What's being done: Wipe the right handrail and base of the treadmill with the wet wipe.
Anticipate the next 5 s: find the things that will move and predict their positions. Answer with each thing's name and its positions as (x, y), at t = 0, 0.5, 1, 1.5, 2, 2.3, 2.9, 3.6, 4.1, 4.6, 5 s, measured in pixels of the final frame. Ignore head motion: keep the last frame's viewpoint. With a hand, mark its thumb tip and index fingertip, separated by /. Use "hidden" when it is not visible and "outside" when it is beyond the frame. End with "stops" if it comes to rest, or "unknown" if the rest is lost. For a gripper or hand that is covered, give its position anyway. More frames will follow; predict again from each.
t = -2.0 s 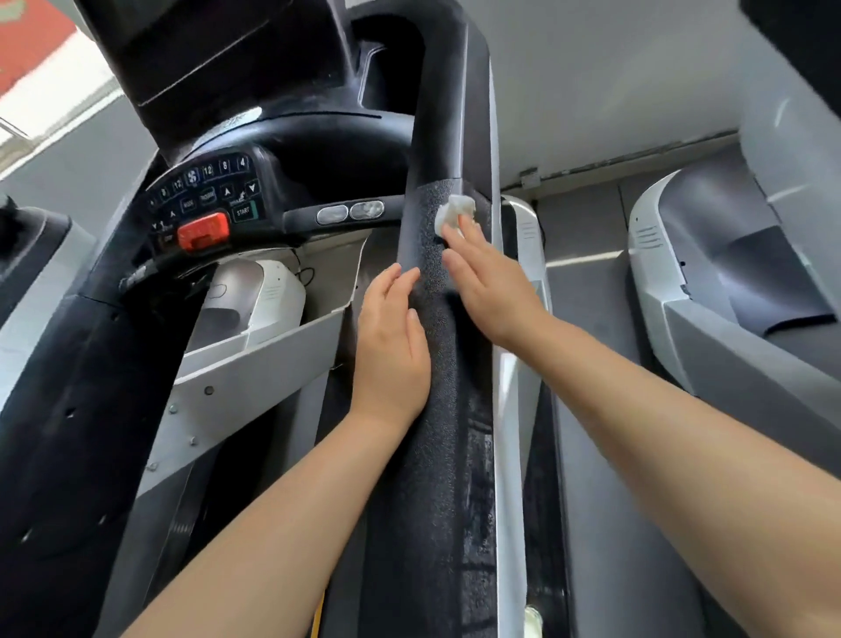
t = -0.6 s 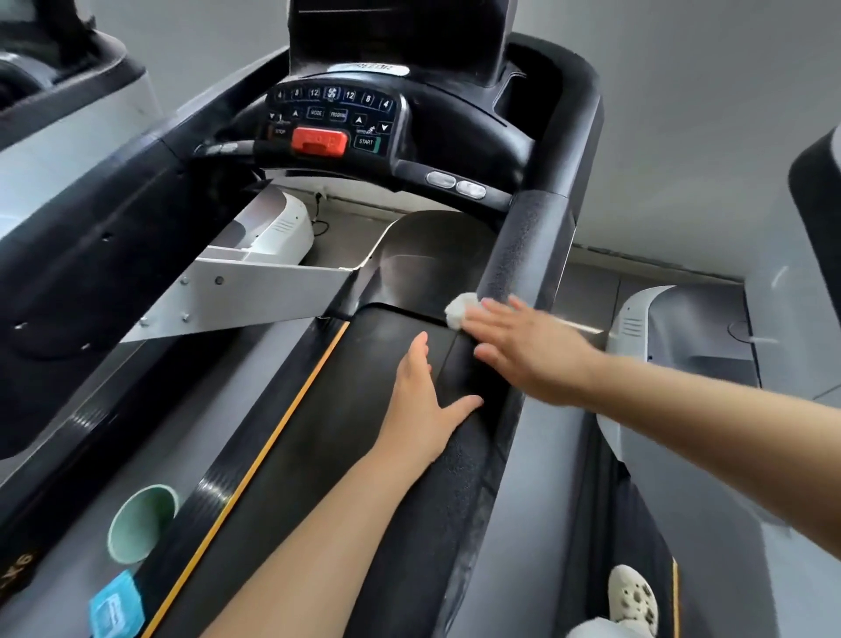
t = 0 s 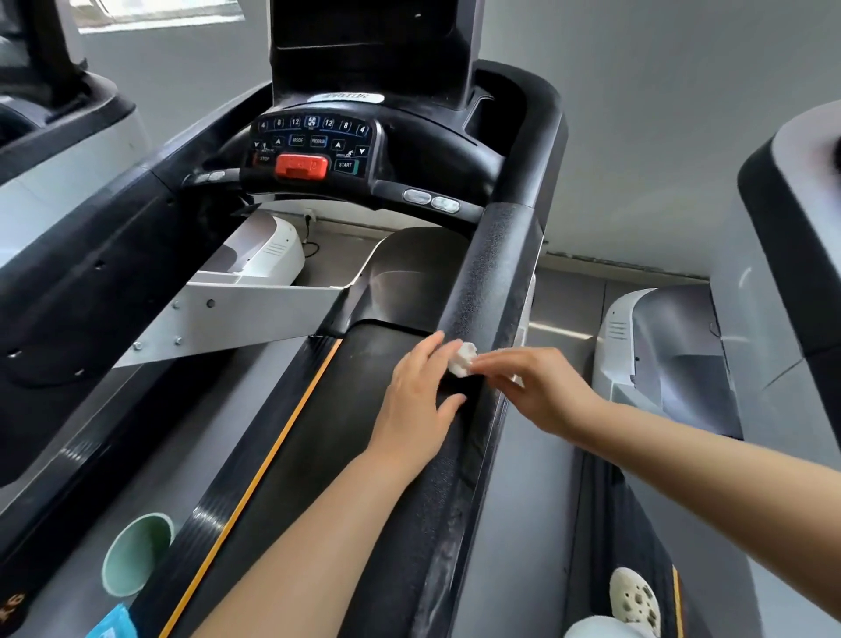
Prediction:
white wet wipe: (463, 359) (458, 349) (465, 351) (496, 367) (522, 307) (512, 354) (514, 353) (513, 339) (514, 331) (505, 358) (503, 370)
left hand: (461, 391)/(458, 333) (455, 372)/(447, 346) (446, 369)/(436, 338) (444, 366)/(444, 343) stops
right hand: (489, 379)/(465, 365) (484, 357)/(458, 342) (472, 395)/(458, 347) (462, 423)/(495, 365) (489, 322)/(518, 299) (490, 377)/(504, 342) (492, 381)/(504, 344) (486, 362)/(504, 331) (496, 353)/(505, 323) (487, 393)/(495, 348) (484, 409)/(490, 361)

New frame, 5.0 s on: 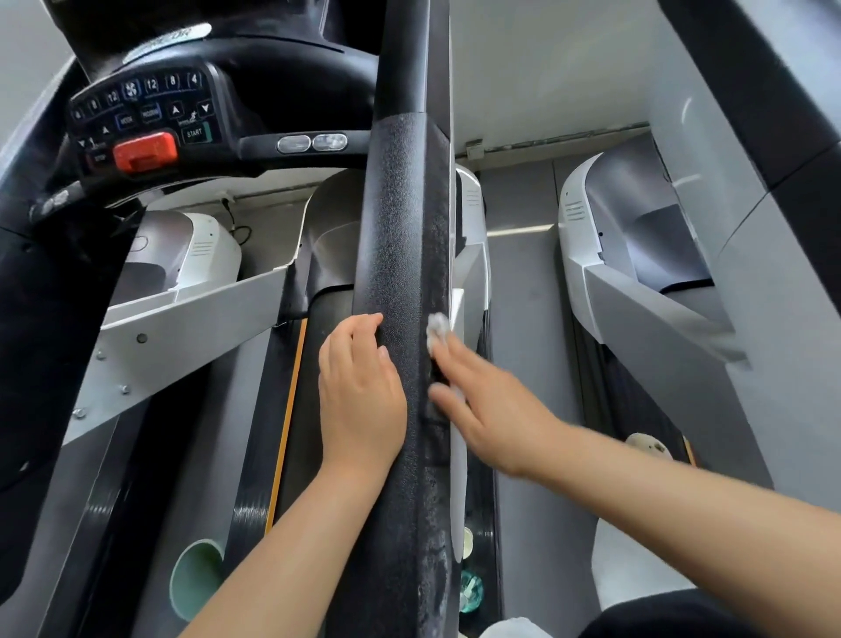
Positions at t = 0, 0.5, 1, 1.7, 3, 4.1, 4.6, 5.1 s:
white wet wipe: (438, 328) (445, 337) (438, 232) (436, 290) (354, 396) (436, 368) (461, 255) (468, 271)
left hand: (375, 345)/(372, 320) (376, 345)/(373, 321) (375, 345)/(372, 320) (370, 372)/(373, 327) (325, 488)/(309, 427) (396, 379)/(395, 343) (417, 273)/(422, 253) (431, 253)/(441, 254)
right hand: (426, 382)/(423, 320) (438, 384)/(434, 326) (425, 257)/(434, 221) (421, 326)/(429, 280) (377, 437)/(353, 379) (432, 412)/(429, 359) (459, 252)/(443, 245) (469, 272)/(459, 255)

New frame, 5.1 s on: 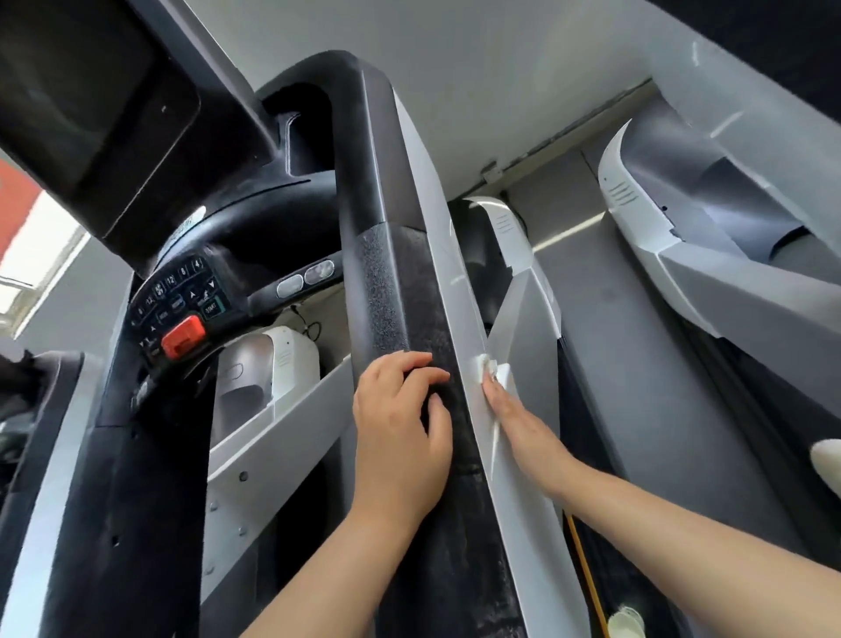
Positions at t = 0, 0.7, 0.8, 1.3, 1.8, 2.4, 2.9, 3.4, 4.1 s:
white wet wipe: (490, 372) (490, 354) (489, 345) (484, 457) (494, 374) (518, 425) (514, 430) (508, 480) (497, 472)
right hand: (489, 378)/(475, 354) (500, 366)/(491, 348) (494, 342)/(489, 351) (489, 518)/(477, 445) (498, 375)/(497, 361) (519, 428)/(506, 421) (520, 443)/(509, 422) (525, 527)/(501, 468) (491, 511)/(487, 461)

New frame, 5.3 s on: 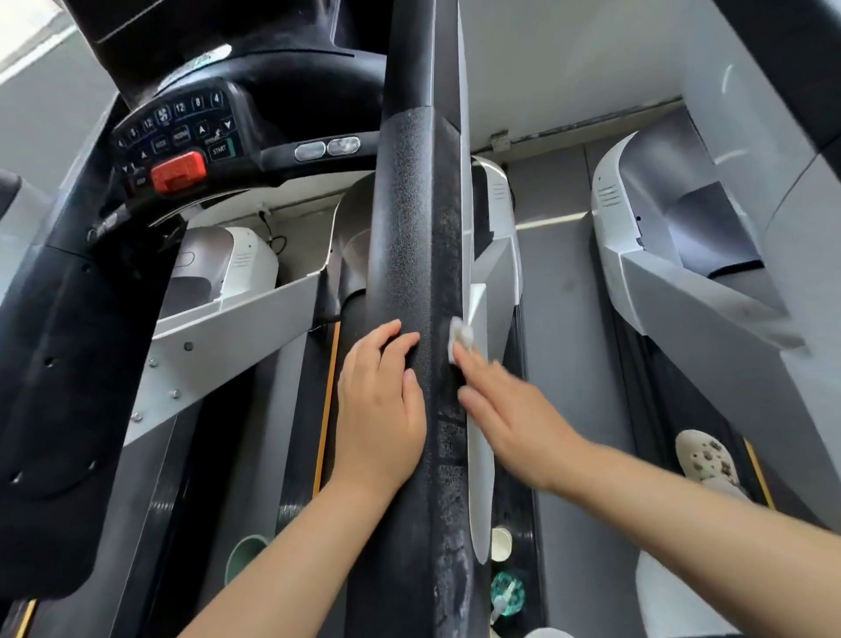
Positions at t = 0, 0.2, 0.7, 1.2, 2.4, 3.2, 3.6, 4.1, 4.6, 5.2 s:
white wet wipe: (460, 335) (462, 297) (467, 328) (472, 367) (449, 353) (448, 358) (446, 205) (426, 313) (399, 359) (379, 548)
left hand: (404, 366)/(409, 336) (405, 370)/(411, 337) (407, 370)/(411, 337) (403, 369)/(410, 337) (403, 370)/(410, 338) (401, 371)/(407, 338) (401, 366)/(411, 336) (384, 405)/(378, 356) (402, 523)/(349, 464) (432, 556)/(347, 478)
right hand: (454, 388)/(449, 326) (453, 336)/(450, 291) (457, 368)/(451, 320) (475, 384)/(467, 361) (455, 360)/(437, 350) (453, 351)/(447, 360) (454, 202)/(464, 225) (441, 326)/(421, 320) (438, 360)/(417, 370) (392, 563)/(387, 549)

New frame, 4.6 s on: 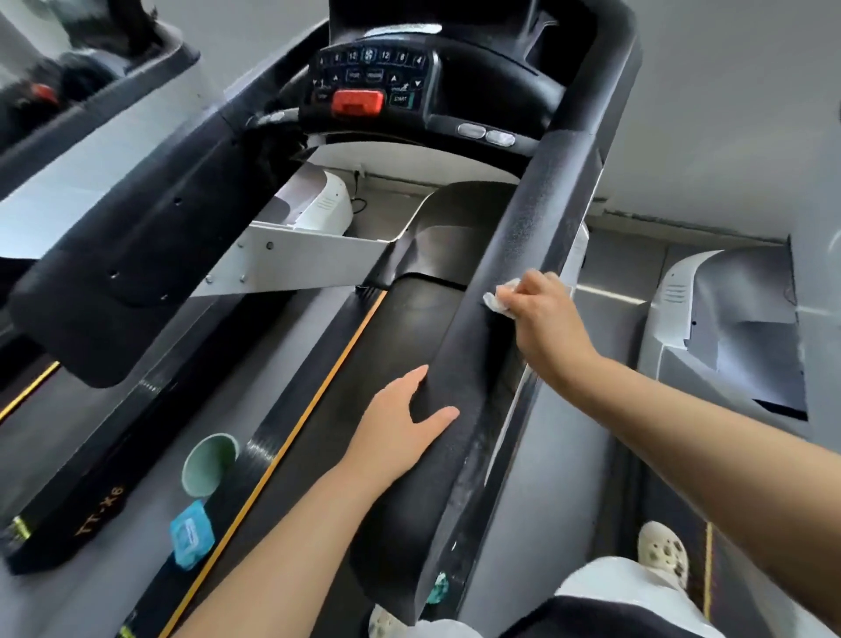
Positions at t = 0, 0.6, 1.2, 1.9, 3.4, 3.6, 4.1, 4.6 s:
white wet wipe: (499, 299) (439, 412) (503, 330) (501, 406) (505, 385) (531, 327) (519, 345) (514, 385)
left hand: (456, 408)/(427, 356) (468, 442)/(420, 366) (472, 452)/(418, 363) (467, 448)/(464, 399) (470, 445)/(467, 395) (471, 444)/(468, 394) (470, 443)/(469, 394) (470, 413)/(463, 385)
right hand: (529, 312)/(509, 312) (450, 421)/(439, 419) (510, 340)/(509, 340) (494, 411)/(485, 400) (509, 421)/(497, 391) (537, 347)/(523, 330) (520, 380)/(510, 347) (509, 414)/(505, 378)

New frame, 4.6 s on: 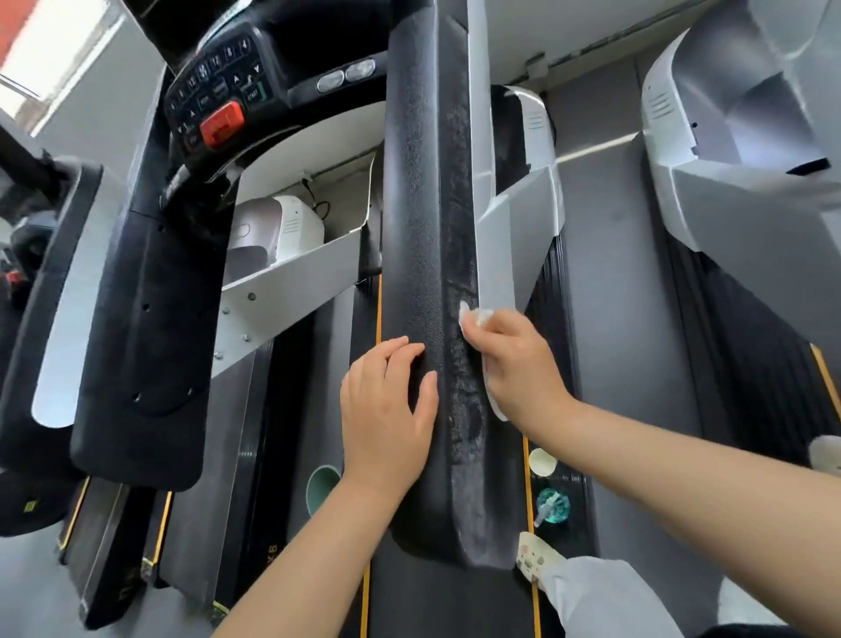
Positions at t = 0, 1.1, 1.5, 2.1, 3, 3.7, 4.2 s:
white wet wipe: (473, 314) (487, 237) (489, 240) (511, 215) (508, 249) (516, 279) (515, 285)
left hand: (429, 370)/(418, 344) (441, 278)/(437, 252) stops
right hand: (483, 344)/(461, 312) (495, 251)/(478, 244) (496, 255)/(487, 241) (515, 216)/(508, 218) (510, 256)/(507, 243) (519, 300)/(514, 284) (512, 286)/(507, 284)

